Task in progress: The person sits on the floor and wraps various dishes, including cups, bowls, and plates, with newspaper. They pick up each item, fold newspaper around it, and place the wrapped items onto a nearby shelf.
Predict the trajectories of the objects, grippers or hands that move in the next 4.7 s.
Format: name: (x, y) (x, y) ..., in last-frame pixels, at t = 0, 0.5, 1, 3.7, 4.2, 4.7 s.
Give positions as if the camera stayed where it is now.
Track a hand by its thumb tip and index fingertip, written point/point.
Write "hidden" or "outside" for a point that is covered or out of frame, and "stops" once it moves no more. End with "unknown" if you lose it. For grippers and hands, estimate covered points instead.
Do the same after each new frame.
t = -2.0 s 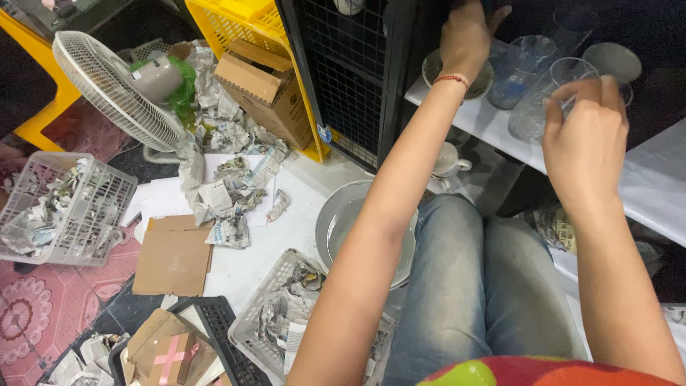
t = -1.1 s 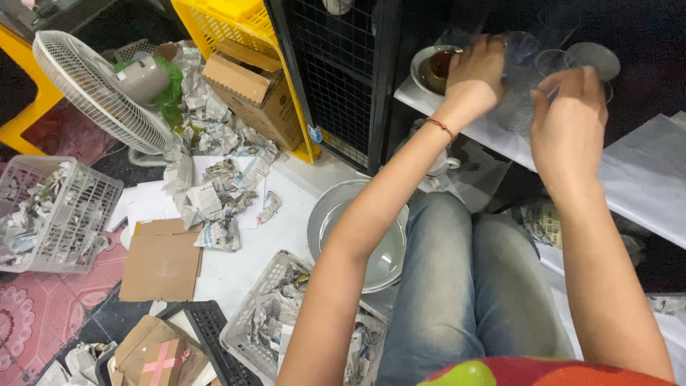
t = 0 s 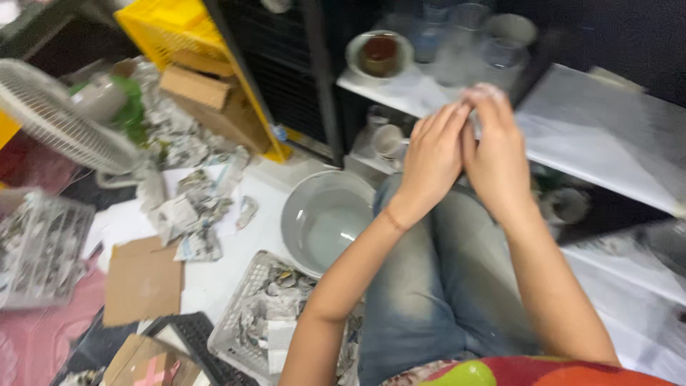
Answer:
left hand: (462, 131)/(466, 103) (633, 301)/(647, 260) outside unknown
right hand: (469, 125)/(470, 96) (655, 278)/(658, 253) outside unknown

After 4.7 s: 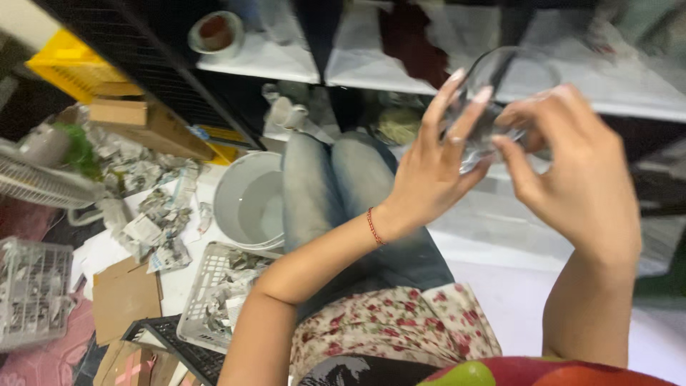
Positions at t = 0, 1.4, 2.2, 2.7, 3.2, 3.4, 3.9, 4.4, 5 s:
wide clear glass: (502, 105) (312, 103) (320, 87) (322, 84) (338, 84) hidden hidden hidden hidden
white mug with yellow print: (285, 114) (285, 114) (285, 114) hidden hidden hidden (294, 97) (311, 99) (312, 98)
left hand: (493, 159)/(481, 98) (323, 121)/(296, 101) (320, 92)/(301, 77) (326, 87)/(320, 73) unknown
right hand: (500, 145)/(509, 119) (313, 119)/(311, 113) (318, 91)/(320, 73) (313, 97)/(309, 78) (336, 95)/(339, 77) (307, 112)/(299, 84) (288, 128)/(279, 106) (310, 118)/(305, 107) (315, 120)/(311, 113)

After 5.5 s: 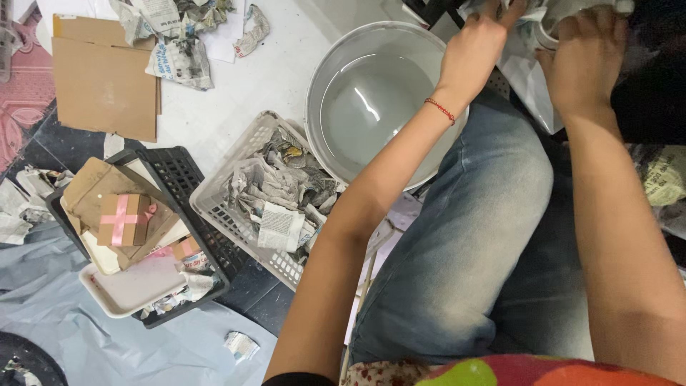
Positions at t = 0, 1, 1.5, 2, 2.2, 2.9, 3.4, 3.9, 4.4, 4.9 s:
white mug with yellow print: (579, 13) hidden hidden hidden hidden outside stops
small white teacup: hidden hidden (542, 37) (534, 24) (531, 20) (520, 4) stops
newspaper piece with blue logo: hidden hidden hidden hidden (515, 44) (511, 301) outside outside outside (608, 355)

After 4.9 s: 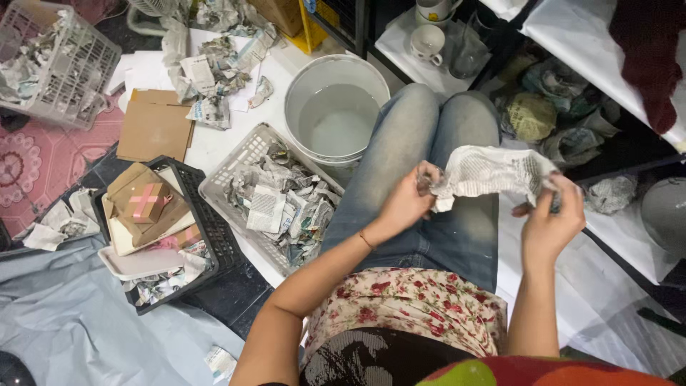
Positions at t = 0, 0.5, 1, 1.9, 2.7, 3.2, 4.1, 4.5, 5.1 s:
newspaper piece with blue logo: (495, 174) (494, 185) (461, 187) (460, 188) (480, 162) (471, 146) (448, 128) (455, 120) (463, 93)
tiny clear shot glass: (427, 182) (494, 182) (472, 157) (468, 136) (459, 132) (427, 141) (385, 89) (419, 45) (444, 36)
left hand: (438, 192)/(437, 179) (486, 194)/(495, 179) (484, 173)/(488, 161) (470, 157)/(473, 153) (477, 153)/(474, 138) (451, 155)/(441, 128) (393, 83)/(388, 81) (427, 44)/(417, 31) (445, 43)/(437, 22)
right hand: (541, 189)/(548, 180) (537, 188)/(551, 181) (488, 206)/(501, 174) (496, 211)/(504, 197) (503, 181)/(503, 173) (488, 172)/(482, 159) (455, 118)/(458, 117) (450, 90)/(460, 79) (443, 54)/(445, 28)

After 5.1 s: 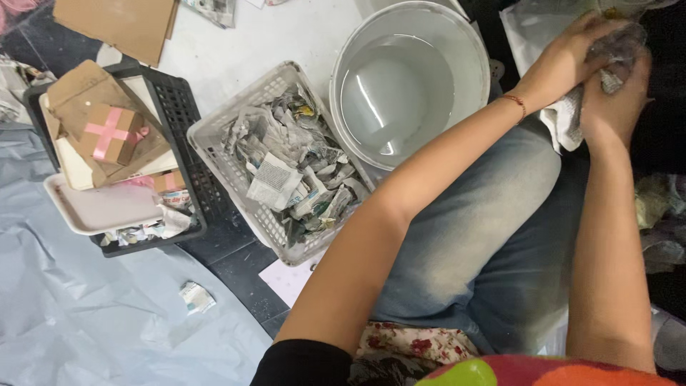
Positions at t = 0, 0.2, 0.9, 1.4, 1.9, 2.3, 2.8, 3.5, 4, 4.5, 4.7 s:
newspaper piece with blue logo: (565, 116) (561, 117) (554, 97) (537, 91) (509, 101) (324, 135) (287, 137) (299, 137) stops
left hand: (605, 56)/(620, 17) (596, 56)/(607, 21) (574, 29)/(578, 6) (559, 14)/outside (496, 100)/(494, 76) (310, 148)/(293, 117) (293, 162)/(269, 145) (320, 159)/(318, 142) (668, 315)/outside (638, 297)/(652, 283) (642, 243)/(663, 215)
right hand: (596, 79)/(630, 43) (587, 78)/(609, 47) (573, 39)/(587, 22) (550, 20)/outside (512, 65)/(524, 53) (314, 121)/(314, 107) (310, 160)/(308, 136) (322, 161)/(320, 144) outside (642, 287)/(644, 276) (648, 239)/(638, 226)

